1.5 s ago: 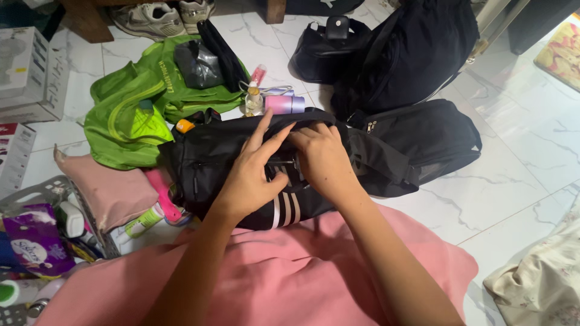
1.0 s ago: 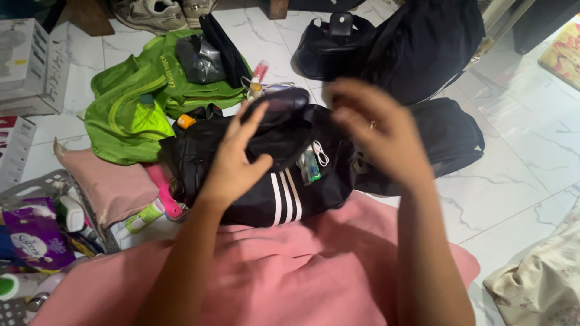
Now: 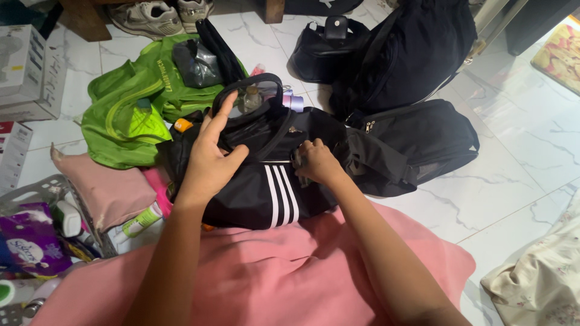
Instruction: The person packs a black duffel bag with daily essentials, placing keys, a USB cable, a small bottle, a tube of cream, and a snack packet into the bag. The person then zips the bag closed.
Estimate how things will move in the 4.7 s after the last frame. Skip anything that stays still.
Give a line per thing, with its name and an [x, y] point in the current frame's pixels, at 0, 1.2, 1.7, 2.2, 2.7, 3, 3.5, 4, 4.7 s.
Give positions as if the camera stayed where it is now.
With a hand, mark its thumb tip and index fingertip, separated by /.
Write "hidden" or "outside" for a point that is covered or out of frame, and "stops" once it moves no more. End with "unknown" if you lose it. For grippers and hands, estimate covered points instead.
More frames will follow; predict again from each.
left hand: [242, 149]/[233, 92] [247, 150]/[241, 95] [249, 150]/[244, 95] [249, 151]/[243, 97] [247, 150]/[242, 96] [241, 148]/[232, 92] [242, 150]/[234, 95] [246, 151]/[240, 96] [250, 156]/[246, 100]
right hand: [298, 175]/[302, 151] [300, 151]/[295, 135] [301, 152]/[298, 137] [295, 151]/[296, 135] [301, 148]/[297, 140] [313, 140]/[307, 131] [302, 140]/[299, 125] [297, 142]/[296, 129] [323, 101]/[322, 97]

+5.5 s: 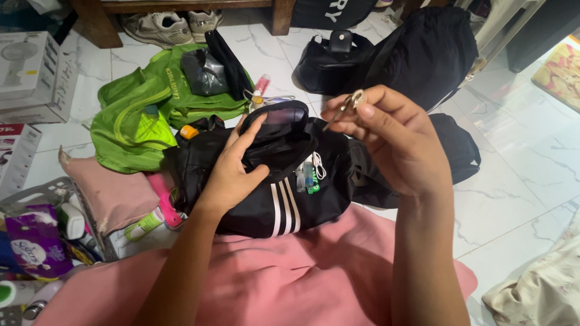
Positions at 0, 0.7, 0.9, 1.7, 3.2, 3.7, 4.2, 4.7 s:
keys on a metal ring: [346, 106] [338, 107] [332, 109] [327, 116] [303, 137] [302, 137] [306, 134] [316, 130]
right hand: [366, 106]/[352, 108] [363, 99]/[334, 103] [350, 110]/[330, 102] [344, 107]/[324, 113] [314, 129]/[306, 133] [314, 129]/[306, 134] [317, 124]/[306, 132] [327, 114]/[316, 126]

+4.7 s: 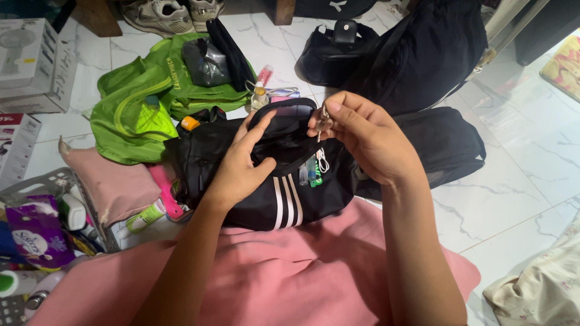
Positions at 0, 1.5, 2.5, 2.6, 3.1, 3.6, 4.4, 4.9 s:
black mesh zip pouch: [284, 136] [277, 132] [264, 122] [263, 122] [268, 123] [270, 125] [272, 129] [271, 130]
keys on a metal ring: [323, 120] hidden [257, 132] [256, 132] [259, 133] [261, 134] [262, 138] [262, 139]
left hand: [270, 161]/[273, 110] [267, 160]/[264, 103] [254, 151]/[248, 94] [254, 152]/[249, 95] [257, 152]/[253, 97] [258, 154]/[255, 99] [259, 158]/[255, 103] [259, 158]/[256, 104]
right hand: [335, 103]/[323, 116] [306, 136]/[298, 124] [309, 160]/[317, 146] [309, 158]/[317, 147] [309, 151]/[314, 148] [311, 149]/[318, 143] [333, 107]/[331, 82] [326, 118]/[331, 103]

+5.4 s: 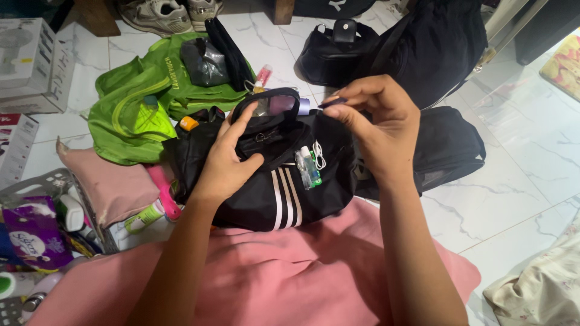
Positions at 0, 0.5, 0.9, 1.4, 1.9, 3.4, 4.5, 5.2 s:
black mesh zip pouch: [271, 128] [274, 130] [276, 132] [279, 133] [281, 136] stops
small blue memory card: [332, 102] [324, 101] [316, 103] [299, 110] [293, 113] [326, 112] hidden hidden
left hand: [257, 157]/[255, 102] [261, 158]/[260, 104] [263, 159]/[263, 105] [266, 161]/[267, 108] [268, 160]/[272, 109] [268, 163]/[272, 106] [268, 162]/[274, 107] [274, 163]/[283, 114]
right hand: [332, 109]/[348, 94] [325, 109]/[339, 100] [316, 111]/[327, 101] [302, 117]/[310, 110] [298, 118]/[304, 111] [336, 111]/[338, 108] [306, 140]/[298, 135] [289, 153]/[288, 143]

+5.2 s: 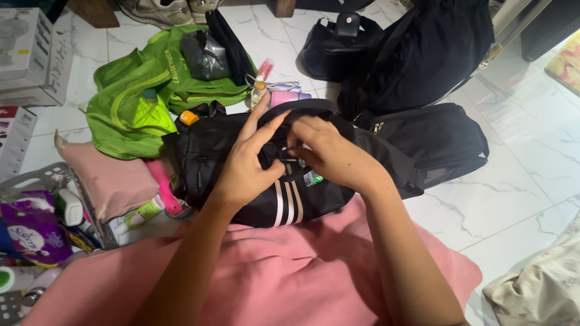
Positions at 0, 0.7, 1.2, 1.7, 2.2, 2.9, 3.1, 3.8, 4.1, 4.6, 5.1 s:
black mesh zip pouch: [288, 132] [291, 136] [293, 136] [294, 138] [291, 137] [292, 135] [293, 141] [260, 112] [265, 113] [267, 115] [272, 117]
small blue memory card: hidden [304, 145] [301, 151] [293, 156] [292, 154] hidden hidden hidden hidden hidden hidden
small clear bottle with white cap: [314, 164] [314, 164] [314, 164] [314, 164] [314, 164] [314, 164] [314, 164] [314, 164] [314, 164] [317, 141] [343, 98]
left hand: [277, 163]/[288, 114] [280, 165]/[289, 113] [282, 166]/[293, 114] [284, 169]/[296, 120] [283, 168]/[294, 117] [285, 169]/[294, 110] [283, 169]/[293, 115] [249, 144]/[238, 85] [252, 145]/[245, 87] [255, 146]/[247, 88] [259, 149]/[253, 92]
right hand: [293, 154]/[292, 143] [311, 150]/[316, 141] [309, 157]/[311, 146] [299, 158]/[302, 149] [299, 153]/[302, 144] [306, 127]/[307, 126] [307, 134]/[300, 126] [323, 150]/[321, 142] [308, 160]/[309, 141] [318, 149]/[319, 123] [340, 118]/[362, 40]

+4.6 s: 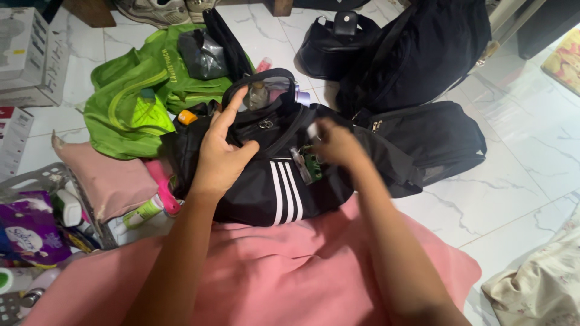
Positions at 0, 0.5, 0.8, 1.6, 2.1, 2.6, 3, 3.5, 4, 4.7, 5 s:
black mesh zip pouch: [265, 113] [269, 116] [270, 117] [272, 118] [271, 119] [271, 122] [272, 123] [273, 123] [275, 125] [283, 131] [288, 137]
keys on a metal ring: [266, 124] [269, 127] [269, 127] [269, 129] [268, 129] [268, 131] [269, 132] [272, 133] [275, 134] hidden hidden
small clear bottle with white cap: [314, 138] hidden hidden hidden hidden hidden [327, 109] [330, 79] hidden [282, 142] hidden
left hand: [252, 145]/[244, 86] [256, 147]/[250, 90] [254, 148]/[252, 92] [257, 148]/[253, 93] [257, 147]/[253, 93] [258, 150]/[255, 97] [258, 151]/[255, 98] [258, 152]/[255, 98] [261, 153]/[259, 96] [276, 166]/[282, 112] [280, 170]/[288, 120]
right hand: [316, 149]/[316, 122] [337, 116]/[359, 39] [339, 109]/[339, 51] [338, 90]/[306, 111] [310, 124]/[314, 110] [333, 106]/[317, 77] [339, 104]/[322, 86] [357, 86]/[336, 88] [337, 98]/[345, 68] [293, 151]/[278, 137] [282, 159]/[271, 147]

